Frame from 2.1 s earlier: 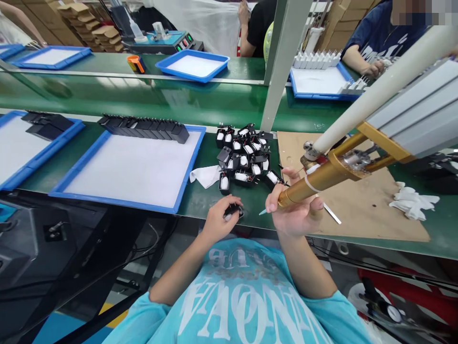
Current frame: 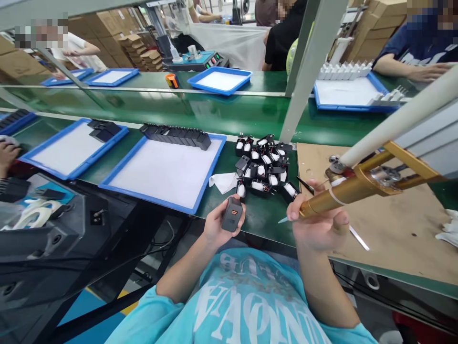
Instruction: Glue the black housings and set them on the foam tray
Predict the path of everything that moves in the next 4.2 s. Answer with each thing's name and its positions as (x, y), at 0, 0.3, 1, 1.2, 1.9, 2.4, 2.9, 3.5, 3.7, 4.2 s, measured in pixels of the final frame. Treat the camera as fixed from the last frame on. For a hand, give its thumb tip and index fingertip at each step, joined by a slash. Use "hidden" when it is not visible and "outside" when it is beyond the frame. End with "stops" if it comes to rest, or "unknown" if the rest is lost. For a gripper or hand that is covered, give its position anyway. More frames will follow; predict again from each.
gold glue dispenser: (358, 185) (354, 185) (359, 183) (359, 184) (355, 186) (360, 189) (357, 188) (331, 175) stops
black housing: (231, 215) (212, 187) (208, 141) (213, 140) stops
black housing: (240, 146) (240, 146) (240, 146) (240, 146) (234, 143) (239, 222) (244, 219) stops
left hand: (229, 199)/(241, 198) (214, 184)/(212, 171) (210, 139)/(206, 138) (207, 150)/(205, 153) (239, 152)/(237, 130) (238, 235)/(246, 208) (253, 223)/(248, 206) (248, 225)/(244, 213) stops
right hand: (346, 212)/(329, 190) (343, 208)/(321, 186) (342, 208)/(320, 186) (342, 207)/(323, 186) (341, 210)/(324, 191) (344, 212)/(326, 190) (341, 215)/(322, 194) (298, 202)/(295, 180) (296, 201)/(291, 183) (301, 205)/(292, 182)

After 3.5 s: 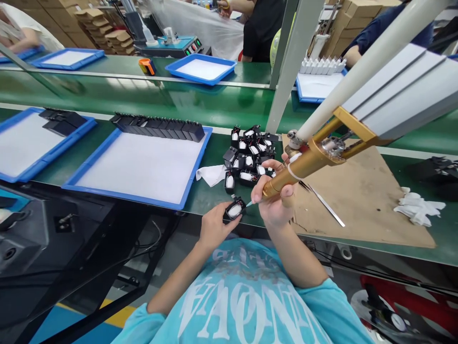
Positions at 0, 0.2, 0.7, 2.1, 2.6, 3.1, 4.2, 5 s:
gold glue dispenser: (315, 158) (314, 156) (310, 157) (344, 174) (347, 186) (353, 183) (356, 125) (343, 102)
black housing: (234, 210) (235, 212) (235, 212) (226, 201) (226, 201) (226, 201) (219, 201) (226, 196)
left hand: (238, 215)/(234, 205) (240, 216)/(235, 206) (241, 216)/(235, 206) (259, 236)/(262, 238) unknown
right hand: (286, 186)/(282, 166) (284, 184)/(279, 169) (289, 187)/(280, 167) (324, 201)/(304, 175) (327, 213)/(299, 185) (333, 209)/(299, 182) (325, 147)/(335, 138) (293, 178)/(302, 180)

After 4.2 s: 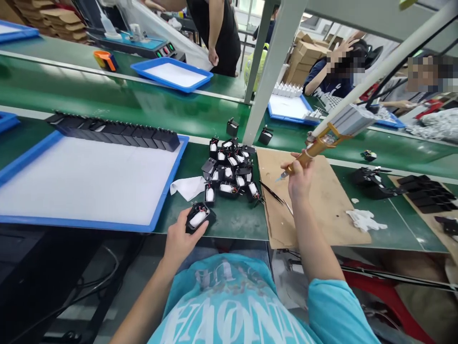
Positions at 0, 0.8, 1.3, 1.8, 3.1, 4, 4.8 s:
gold glue dispenser: (316, 146) (308, 125) stops
black housing: (199, 218) (206, 213) (215, 217) (215, 220) (181, 209) (178, 206) (175, 207)
black housing: (233, 127) (233, 127) (233, 127) (233, 127) (233, 127) (185, 129) (191, 151)
black housing: (266, 136) (266, 136) (266, 136) (266, 136) (266, 136) (191, 127) (197, 139)
black tweezers: (274, 195) (268, 185) (256, 214) (253, 216) (286, 196) stops
left hand: (205, 221)/(196, 210) (213, 219)/(209, 203) (218, 221)/(219, 206) (218, 224)/(220, 209) (197, 218)/(192, 198) (192, 222)/(193, 200) (181, 208)/(186, 196)
right hand: (294, 162)/(301, 154) (269, 188)/(277, 189) (246, 222)/(252, 214) (242, 225)/(247, 216) (251, 148)/(255, 139) (177, 123)/(179, 119) (190, 160)/(191, 146)

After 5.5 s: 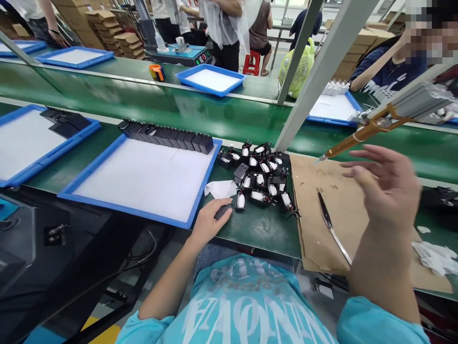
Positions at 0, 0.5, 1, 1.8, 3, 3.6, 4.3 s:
gold glue dispenser: (366, 132) (362, 130) (365, 138) (403, 191) (329, 177) (328, 178) (328, 182)
black housing: (222, 211) (223, 212) (209, 201) (175, 178) stops
black housing: (240, 201) (240, 201) (240, 201) (240, 201) (232, 219) (232, 222) (240, 221)
left hand: (229, 210)/(232, 203) (230, 216)/(231, 202) (197, 188)/(201, 180) (257, 205)/(247, 180) (236, 223)/(234, 209) (237, 225)/(235, 212) (245, 223)/(242, 209)
right hand: (349, 169)/(364, 145) (350, 151)/(374, 129) (336, 149)/(356, 139) (355, 197)/(365, 180) (294, 201)/(285, 174) (300, 204)/(287, 178) (310, 213)/(281, 185)

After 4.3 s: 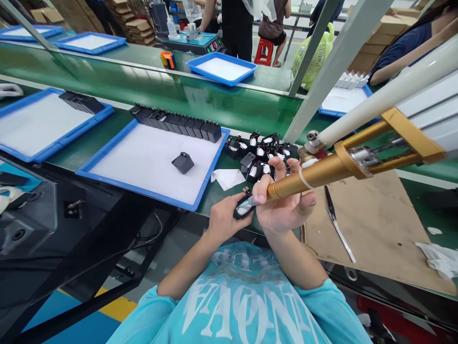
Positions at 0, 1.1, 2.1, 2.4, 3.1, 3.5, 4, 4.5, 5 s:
gold glue dispenser: (340, 162) (355, 173) (358, 174) (360, 179) (366, 180) (357, 171) (349, 166) (350, 169) (345, 174)
black housing: (244, 206) (243, 203) (204, 175) (192, 167) stops
black housing: (233, 148) (233, 148) (233, 148) (234, 143) (245, 209) (243, 207) (247, 210) (245, 210) (251, 211)
left hand: (249, 210)/(246, 196) (245, 205)/(249, 198) (223, 158)/(219, 140) (235, 152)/(230, 134) (252, 218)/(253, 191) (243, 211)/(242, 198) (252, 214)/(247, 203) (251, 214)/(246, 203) (258, 213)/(253, 201)
right hand: (318, 193)/(290, 167) (345, 192)/(315, 175) (352, 200)/(321, 179) (355, 203)/(324, 182) (355, 204)/(329, 179) (337, 195)/(315, 174) (316, 189)/(303, 172) (324, 194)/(307, 168) (316, 199)/(292, 181)

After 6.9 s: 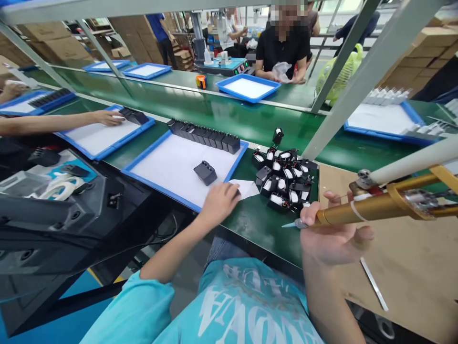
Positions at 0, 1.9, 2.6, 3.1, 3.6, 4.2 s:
gold glue dispenser: (386, 204) hidden hidden (400, 232) (405, 219) (386, 206)
black housing: (203, 171) (175, 130) (170, 133) stops
black housing: (210, 175) (179, 130) (174, 135) stops
black housing: (233, 191) hidden (179, 137) stops
black housing: (278, 137) (278, 137) (229, 117) (244, 133) (253, 220) (251, 219)
left hand: (239, 196)/(237, 188) (185, 138)/(171, 121) (238, 119)/(231, 110) (239, 141)/(247, 133) (247, 223)/(259, 200) (259, 229)/(253, 201)

